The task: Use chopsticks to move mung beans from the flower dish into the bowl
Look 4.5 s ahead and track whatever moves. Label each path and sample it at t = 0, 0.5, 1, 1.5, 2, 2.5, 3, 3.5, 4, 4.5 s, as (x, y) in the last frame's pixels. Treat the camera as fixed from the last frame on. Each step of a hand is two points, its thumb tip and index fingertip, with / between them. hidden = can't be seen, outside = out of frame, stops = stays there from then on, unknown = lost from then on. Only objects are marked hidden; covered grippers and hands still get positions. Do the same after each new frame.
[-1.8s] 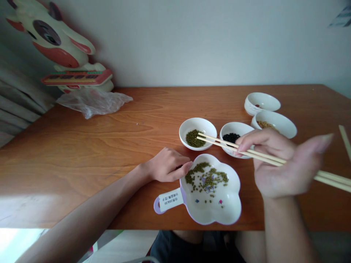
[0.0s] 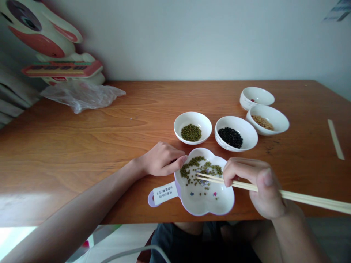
pair of wooden chopsticks: (262, 190) (264, 187) (255, 184) (254, 184) (251, 156) (247, 186) (246, 188) (253, 158) (251, 177) (250, 186)
right hand: (263, 176)/(233, 192) (270, 171)/(233, 191) (254, 169)/(225, 185) (251, 168)/(224, 186) (296, 132)/(226, 153) (275, 178)/(228, 190) (253, 173)/(222, 190) (330, 136)/(242, 160) (257, 153)/(225, 181) (246, 169)/(222, 187)

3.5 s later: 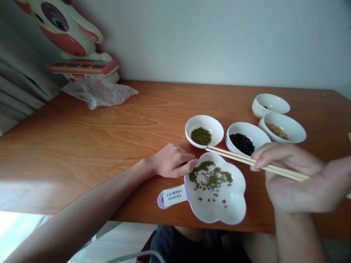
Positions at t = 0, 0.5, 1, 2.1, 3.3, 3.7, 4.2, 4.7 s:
pair of wooden chopsticks: (274, 169) (271, 189) (269, 199) (272, 203) (277, 186) (277, 200) (282, 186) (278, 189)
right hand: outside/(260, 170) (280, 165)/(239, 190) (266, 181)/(236, 196) (293, 194)/(243, 203) (273, 166)/(241, 188) (268, 184)/(239, 198) (336, 173)/(251, 187) (332, 180)/(247, 186)

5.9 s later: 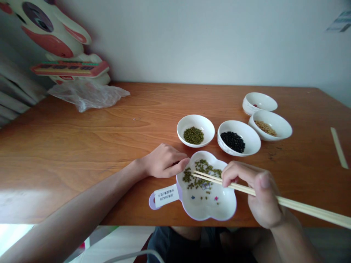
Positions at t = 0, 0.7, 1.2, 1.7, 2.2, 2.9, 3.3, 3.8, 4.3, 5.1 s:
pair of wooden chopsticks: (260, 194) (261, 198) (262, 201) (267, 196) (271, 190) (266, 201) (270, 193) (265, 183) (259, 197) (259, 197)
right hand: (265, 178)/(230, 192) (265, 187)/(232, 198) (268, 190)/(232, 202) unknown

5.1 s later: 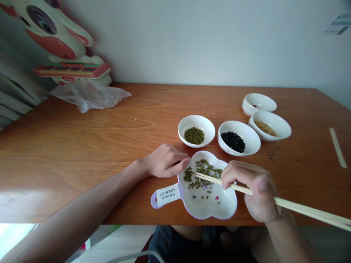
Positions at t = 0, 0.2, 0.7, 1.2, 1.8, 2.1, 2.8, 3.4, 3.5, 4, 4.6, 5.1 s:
pair of wooden chopsticks: (259, 195) (260, 196) (257, 189) (251, 193) (244, 198) (262, 194) (259, 200) (266, 163) (264, 154) (264, 151) (277, 160) (281, 177)
right hand: (259, 181)/(229, 194) (263, 183)/(229, 194) (260, 173)/(226, 190) unknown

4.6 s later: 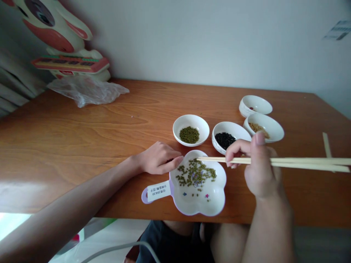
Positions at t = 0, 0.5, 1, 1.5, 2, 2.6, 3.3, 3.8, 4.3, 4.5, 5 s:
pair of wooden chopsticks: (262, 161) (264, 178) (258, 172) (262, 173) (259, 171) (247, 178) (240, 204) (239, 202) (253, 163) (259, 145) (244, 186)
right hand: (263, 136)/(231, 167) (252, 154)/(236, 181) (252, 148)/(227, 172) (261, 145)/(235, 177) (262, 144)/(233, 173) (251, 153)/(217, 176) (263, 195)/(216, 201) (254, 187)/(214, 201) unknown

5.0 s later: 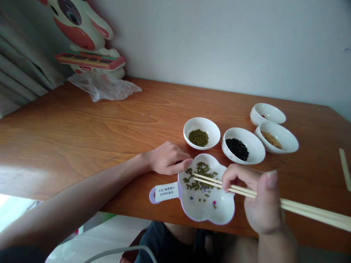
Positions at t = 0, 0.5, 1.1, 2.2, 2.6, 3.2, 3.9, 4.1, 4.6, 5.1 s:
pair of wooden chopsticks: (262, 197) (257, 204) (259, 198) (253, 198) (253, 200) (256, 201) (259, 201) (263, 201) (260, 201) (271, 174)
right hand: (274, 176)/(229, 195) (255, 182)/(222, 199) (274, 177)/(229, 199) (255, 178)/(220, 192) (253, 181)/(219, 195) (257, 182)/(220, 197) (259, 181)/(225, 196) (265, 181)/(229, 196) (256, 180)/(225, 197) (345, 167)/(251, 169)

